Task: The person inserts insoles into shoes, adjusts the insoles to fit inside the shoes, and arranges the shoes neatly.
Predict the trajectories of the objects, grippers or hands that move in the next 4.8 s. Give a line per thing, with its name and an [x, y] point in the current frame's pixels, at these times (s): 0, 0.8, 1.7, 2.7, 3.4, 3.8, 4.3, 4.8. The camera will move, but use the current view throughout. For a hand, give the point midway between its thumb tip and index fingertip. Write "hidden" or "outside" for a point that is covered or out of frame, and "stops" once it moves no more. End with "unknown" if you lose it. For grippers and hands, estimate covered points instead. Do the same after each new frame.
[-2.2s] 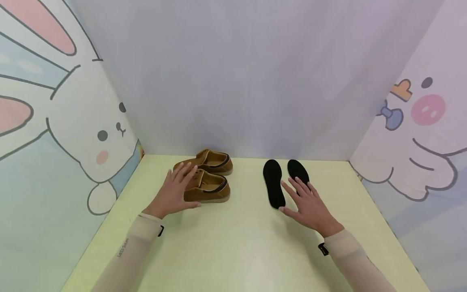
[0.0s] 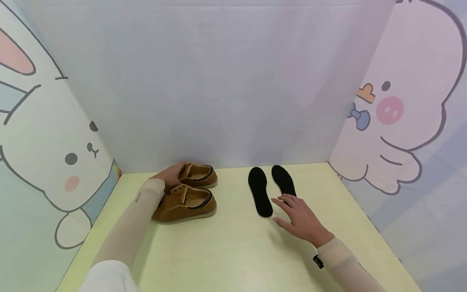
brown leather shoe: [193, 176] [195, 176] [196, 178] [198, 177] [206, 174] [221, 174] [242, 192] [248, 210]
left hand: [187, 176] [190, 176] [191, 181] [195, 179] [201, 172] [219, 173] [242, 190] [249, 209]
right hand: [274, 212] [273, 211] [279, 214] [285, 216] [285, 215] [287, 216] [290, 217] [291, 218]

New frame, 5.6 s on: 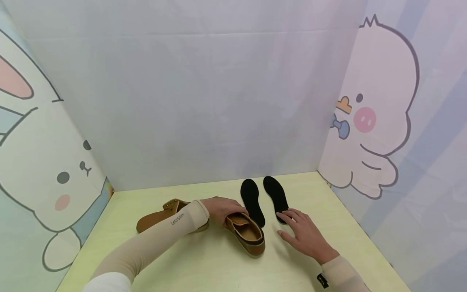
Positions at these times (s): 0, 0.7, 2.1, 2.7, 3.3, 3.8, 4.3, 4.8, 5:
left hand: [239, 226] [242, 222] [233, 235] [237, 233] [234, 216] [232, 212] [231, 210] [235, 215] [237, 218]
right hand: [279, 226] [269, 224] [252, 209] [257, 219] [257, 218] [258, 219] [258, 219] [253, 215] [252, 215]

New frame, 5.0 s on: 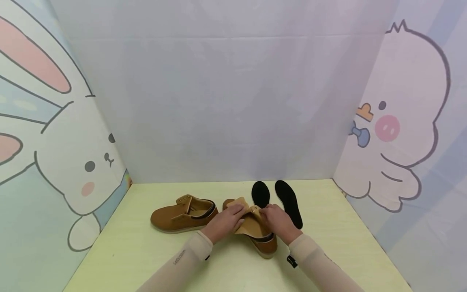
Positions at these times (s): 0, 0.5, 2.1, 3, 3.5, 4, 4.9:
black insole: [290, 202] [290, 202] [287, 198] [293, 204] [297, 207] [299, 204] [275, 219]
right hand: [261, 217] [260, 216] [279, 202] unknown

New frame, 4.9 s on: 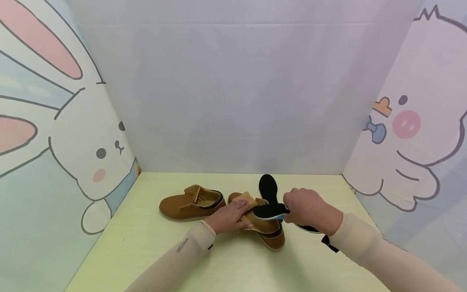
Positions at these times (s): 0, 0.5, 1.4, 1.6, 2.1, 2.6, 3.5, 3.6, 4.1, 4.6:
black insole: [285, 214] [277, 221] [258, 217] [257, 217] [255, 217] [253, 216] [249, 216] stops
right hand: [293, 219] [283, 225] [263, 218] [262, 219] [258, 219] [257, 219] [253, 218] [253, 218] [251, 217] [249, 215]

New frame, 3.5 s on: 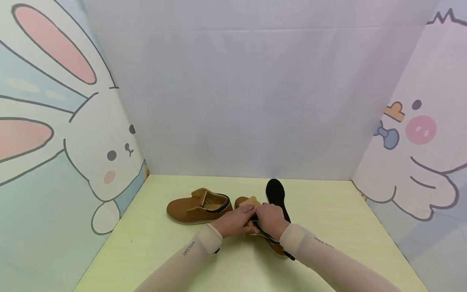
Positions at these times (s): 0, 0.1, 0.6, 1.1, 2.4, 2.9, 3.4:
right hand: [260, 222] [260, 222] [258, 222] [256, 220] [258, 228] [256, 228] [269, 238]

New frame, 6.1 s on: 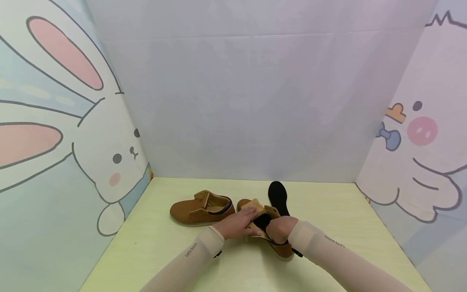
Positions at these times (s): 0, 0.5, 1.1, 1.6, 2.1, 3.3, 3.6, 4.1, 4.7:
black insole: [263, 223] [264, 223] [271, 228] stops
right hand: [281, 244] [282, 244] [271, 219] [280, 217] [281, 217] [277, 212] [278, 213] [279, 213] [298, 217]

